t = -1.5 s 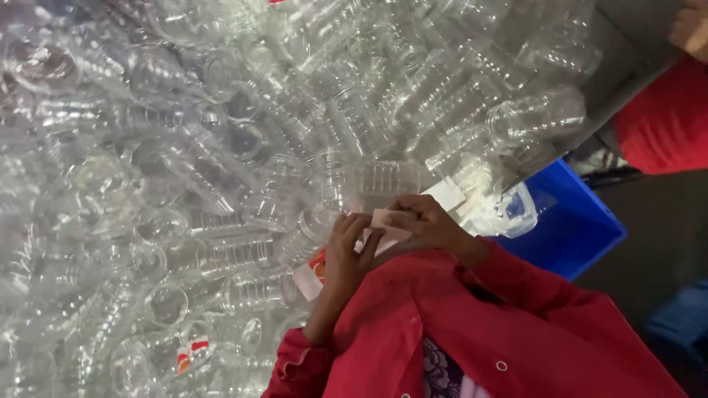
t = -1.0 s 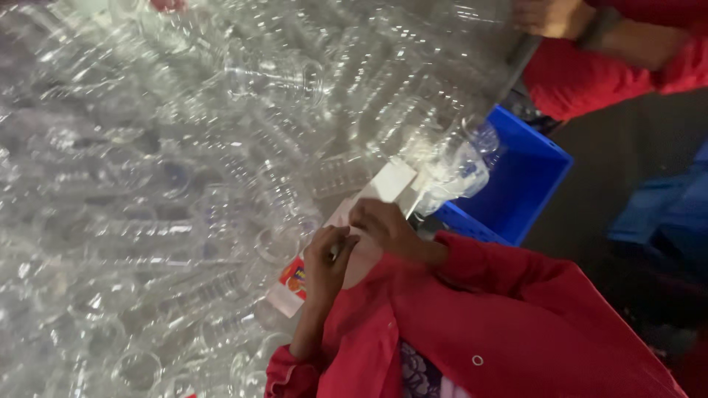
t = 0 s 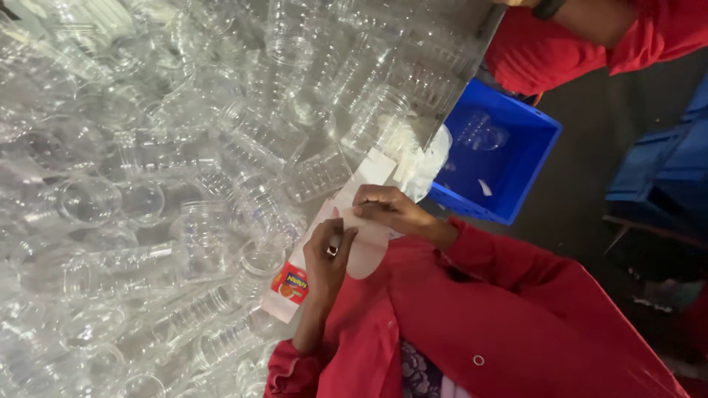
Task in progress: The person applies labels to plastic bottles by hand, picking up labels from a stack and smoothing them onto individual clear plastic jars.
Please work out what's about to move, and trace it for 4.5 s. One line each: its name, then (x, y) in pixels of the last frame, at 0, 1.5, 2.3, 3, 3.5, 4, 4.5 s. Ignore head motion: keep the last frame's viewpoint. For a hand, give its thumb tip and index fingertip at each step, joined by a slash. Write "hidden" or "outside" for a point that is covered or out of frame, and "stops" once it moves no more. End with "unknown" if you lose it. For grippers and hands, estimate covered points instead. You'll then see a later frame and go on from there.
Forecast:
red printed wrap label: (365, 243) (364, 234) (386, 209) (341, 229) (317, 211) (276, 138) hidden
clear plastic jar: hidden hidden (354, 254) (354, 236) (327, 204) (290, 138) hidden
left hand: (352, 229)/(344, 225) (338, 221)/(333, 212) (325, 244)/(308, 219) (331, 254)/(311, 226) (312, 244)/(323, 240) (275, 239)/(241, 225) (308, 236)/(290, 218)
right hand: (354, 215)/(356, 213) (391, 220)/(376, 208) (365, 214)/(365, 206) (370, 226)/(356, 199) (357, 229)/(350, 216) (315, 181)/(334, 109) (363, 182)/(369, 195)

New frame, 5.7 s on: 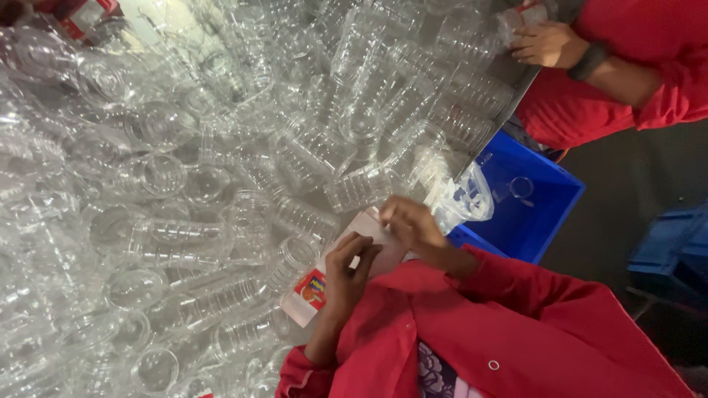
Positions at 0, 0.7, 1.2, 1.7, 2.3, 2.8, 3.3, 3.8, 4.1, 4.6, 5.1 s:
red printed wrap label: (374, 241) (376, 248) (360, 210) (373, 227) (401, 249) (399, 274) (348, 272) (383, 269) (445, 240) (426, 157) (375, 277)
clear plastic jar: (297, 254) (297, 254) (297, 254) (297, 254) (297, 254) (297, 254) (297, 254) (297, 254) (271, 254) (346, 275) (350, 270)
left hand: (375, 248)/(371, 243) (370, 249)/(363, 248) (284, 245)/(260, 238) (266, 235)/(283, 232) (391, 246)/(389, 245) (395, 244)/(393, 236) (323, 257)/(331, 250) (344, 244)/(335, 225) (299, 268)/(277, 238) (352, 269)/(328, 244) (363, 297)/(337, 243)
right hand: (395, 220)/(388, 223) (420, 175)/(412, 185) (400, 215)/(393, 201) (431, 204)/(438, 196) (398, 237)/(399, 236) (399, 240)/(396, 234) (468, 174)/(466, 168) (407, 244)/(394, 236) (447, 210)/(437, 209) (428, 167)/(421, 162) (379, 258)/(382, 248)

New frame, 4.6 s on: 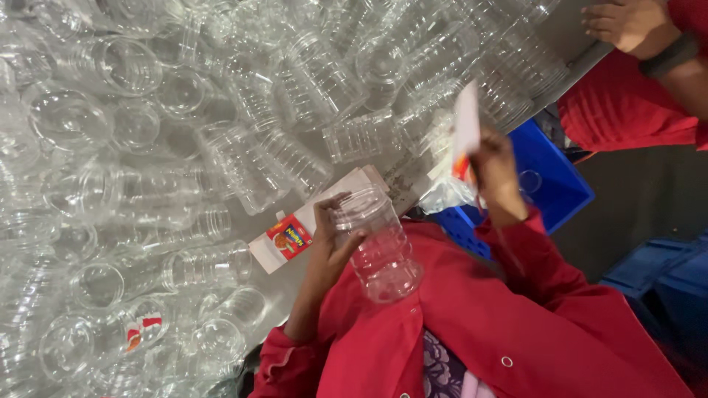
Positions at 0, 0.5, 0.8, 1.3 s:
red printed wrap label: (466, 130) (387, 245) (382, 239) (374, 182)
clear plastic jar: (376, 243) (383, 239) (391, 235) (401, 174)
left hand: (363, 231)/(341, 199) (368, 263)/(353, 201) (354, 249)/(347, 211) (361, 221)/(366, 206)
right hand: (465, 142)/(458, 135) (396, 227)/(403, 218) (407, 215)/(405, 202) (405, 216)/(416, 201)

